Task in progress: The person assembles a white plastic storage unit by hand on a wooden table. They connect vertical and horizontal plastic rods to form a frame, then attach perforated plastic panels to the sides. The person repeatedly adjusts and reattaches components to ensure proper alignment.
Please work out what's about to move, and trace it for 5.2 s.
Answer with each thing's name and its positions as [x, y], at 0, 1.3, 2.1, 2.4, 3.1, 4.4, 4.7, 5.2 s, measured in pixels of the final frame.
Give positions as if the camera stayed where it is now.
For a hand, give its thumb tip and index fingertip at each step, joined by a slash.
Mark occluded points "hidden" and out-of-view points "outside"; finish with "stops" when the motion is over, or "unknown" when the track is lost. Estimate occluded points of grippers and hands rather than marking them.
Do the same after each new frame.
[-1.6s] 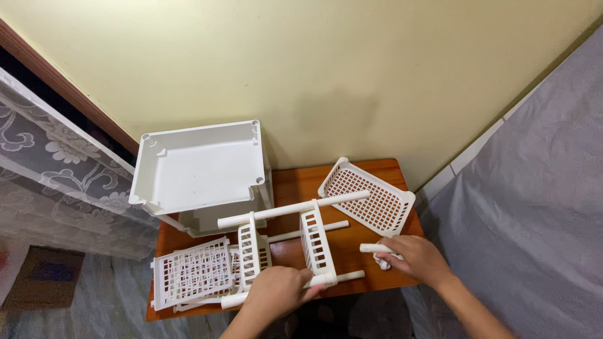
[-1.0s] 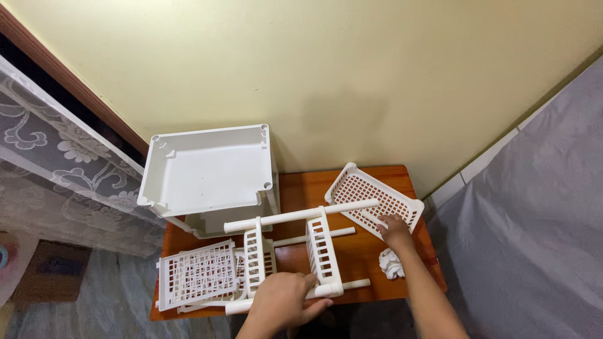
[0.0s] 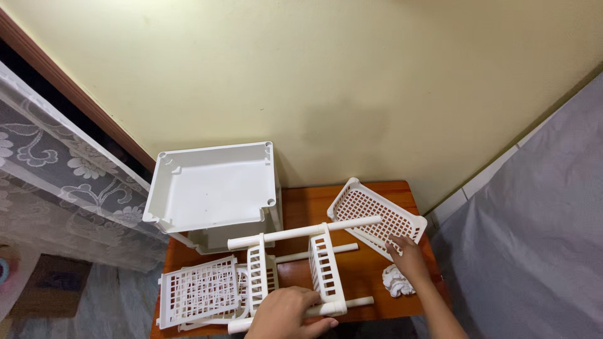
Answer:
left hand: [333, 325]/[316, 308] [315, 239]/[319, 222] [315, 237]/[319, 223] [316, 238]/[320, 224] [314, 237]/[319, 224] [320, 235]/[333, 219] [319, 238]/[329, 220] [313, 239]/[327, 221]
right hand: [386, 243]/[390, 236] [348, 232]/[346, 218] [349, 226]/[351, 228] [343, 207]/[364, 235] [353, 217]/[359, 222] [350, 210]/[368, 224] [347, 210]/[370, 228] [348, 217]/[360, 228]

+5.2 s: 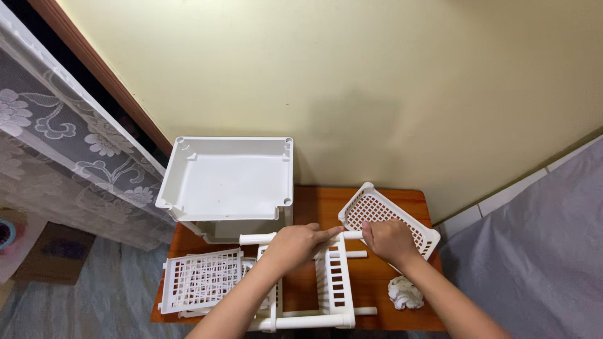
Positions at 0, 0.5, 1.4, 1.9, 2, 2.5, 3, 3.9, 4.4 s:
short white plastic rod: [367, 234] [369, 235] [372, 236] [383, 233] [400, 232] [407, 248] [393, 247] [387, 244] [386, 245]
right hand: [363, 225]/[374, 237] [360, 218]/[374, 241] [359, 222]/[379, 244] [383, 228]/[393, 232] [402, 225]/[411, 232] [409, 259]/[416, 251] [403, 257]/[403, 243] [407, 259]/[398, 242] [389, 255]/[392, 241]

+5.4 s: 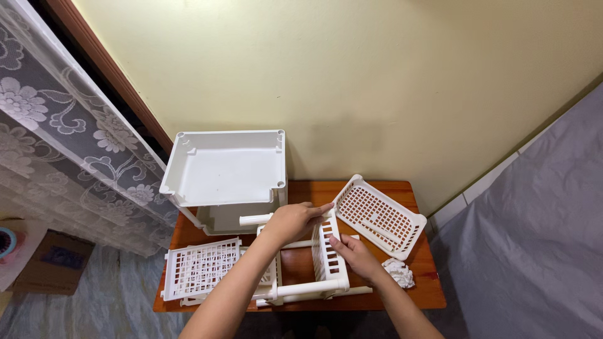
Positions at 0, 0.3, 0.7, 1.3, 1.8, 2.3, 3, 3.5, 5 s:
white plastic rack frame with two baskets: [301, 256] [301, 260] [303, 280] [311, 279] [306, 279] [301, 279] [298, 287] stops
short white plastic rod: [352, 238] [351, 240] [356, 238] [358, 219] [356, 207] [353, 207] [363, 228] [363, 233] [360, 239]
short white plastic rod: [357, 290] [359, 292] [366, 283] [375, 270] [360, 253] [352, 238] [349, 230] [347, 224] [349, 220]
left hand: [321, 221]/[333, 203] [324, 226]/[335, 208] [326, 243]/[343, 223] [293, 223]/[292, 206] [269, 228]/[241, 229] [272, 249]/[272, 238] [274, 271]/[269, 241] [271, 276]/[264, 248] [334, 269]/[331, 232]
right hand: [332, 238]/[326, 247] [331, 246]/[325, 253] [336, 270]/[330, 269] [356, 312]/[352, 300] [356, 334]/[352, 306] [347, 338]/[340, 324] [366, 326]/[364, 303] [354, 236]/[357, 229] [350, 249]/[367, 243]

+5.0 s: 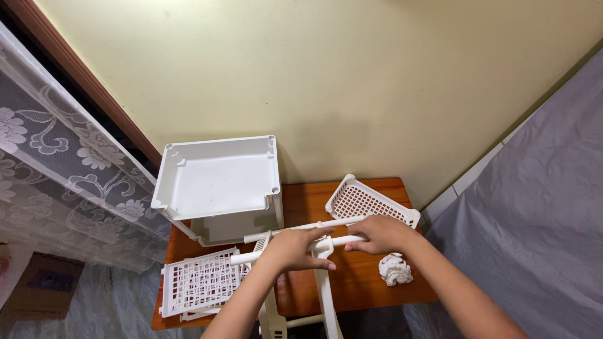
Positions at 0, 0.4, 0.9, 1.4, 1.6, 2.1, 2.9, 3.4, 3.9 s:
white plastic rack frame with two baskets: [295, 290] [296, 291] [297, 289] [299, 290] [298, 290] [299, 289] [296, 284] [296, 278] [296, 272]
short white plastic rod: [356, 239] [358, 241] [358, 239] [360, 242] [359, 241] [359, 239] [373, 223] [378, 218] [380, 221]
short white plastic rod: [344, 221] [347, 222] [349, 221] [349, 221] [349, 221] [349, 221] [340, 215] [341, 211] [339, 208]
left hand: [332, 271]/[327, 234] [332, 265]/[329, 236] [331, 264]/[328, 237] [336, 264]/[331, 237] [336, 263]/[331, 236] [336, 263]/[331, 236] [331, 257]/[324, 229] [331, 255]/[325, 226] [329, 251]/[323, 224]
right hand: [347, 250]/[363, 242] [342, 242]/[364, 249] [346, 250]/[363, 242] [347, 242]/[370, 251] [349, 243]/[364, 247] [351, 247]/[365, 241] [368, 227]/[379, 226] [384, 223]/[386, 216] [389, 226]/[386, 216]

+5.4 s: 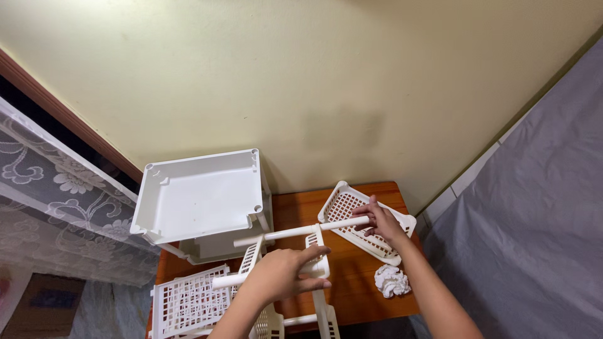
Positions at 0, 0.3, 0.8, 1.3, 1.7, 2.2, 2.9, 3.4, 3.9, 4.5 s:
white plastic rack frame with two baskets: [289, 288] [290, 292] [295, 298] [297, 301] [302, 300] [294, 304] [295, 303] [294, 302] [294, 305] [295, 309]
short white plastic rod: [346, 222] [350, 224] [357, 228] [360, 231] [358, 234] [355, 238] [356, 240] [354, 242] [356, 243] [356, 246]
left hand: [329, 288]/[326, 253] [334, 303]/[332, 262] [345, 333]/[345, 280] outside/[337, 286] [305, 304]/[300, 255] [296, 265]/[286, 253] [299, 266]/[286, 263] [299, 266]/[284, 263] [301, 269]/[286, 265] [301, 270]/[285, 270]
right hand: [374, 198]/[355, 213] [349, 213]/[359, 228] [344, 217]/[362, 234] [351, 218]/[367, 238] [352, 222]/[368, 244] [346, 226]/[363, 243] [346, 228]/[362, 248] [341, 231]/[360, 245] [345, 233]/[367, 250] [351, 241]/[363, 247]

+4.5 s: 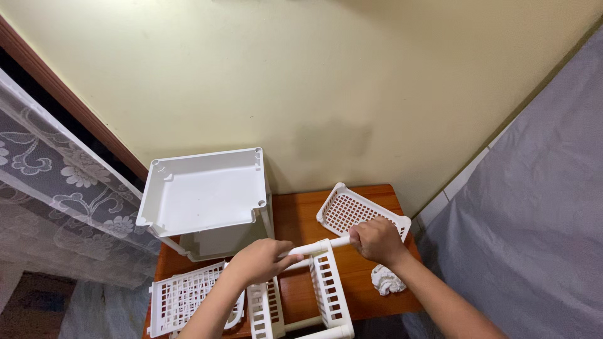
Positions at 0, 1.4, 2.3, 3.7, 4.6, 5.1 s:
white plastic rack frame with two baskets: [295, 296] [300, 295] [299, 293] [296, 288] [295, 270] [294, 268]
short white plastic rod: [353, 239] [355, 236] [355, 236] [376, 229] [375, 221] [373, 226]
left hand: [302, 258]/[286, 259] [303, 257]/[286, 262] [304, 256]/[287, 259] [300, 252]/[284, 256] [299, 236]/[280, 246] [300, 235]/[287, 241]
right hand: [349, 232]/[360, 239] [353, 228]/[367, 236] [355, 222]/[373, 239] [377, 217]/[389, 235] [380, 226]/[380, 218] [380, 229]/[377, 223]

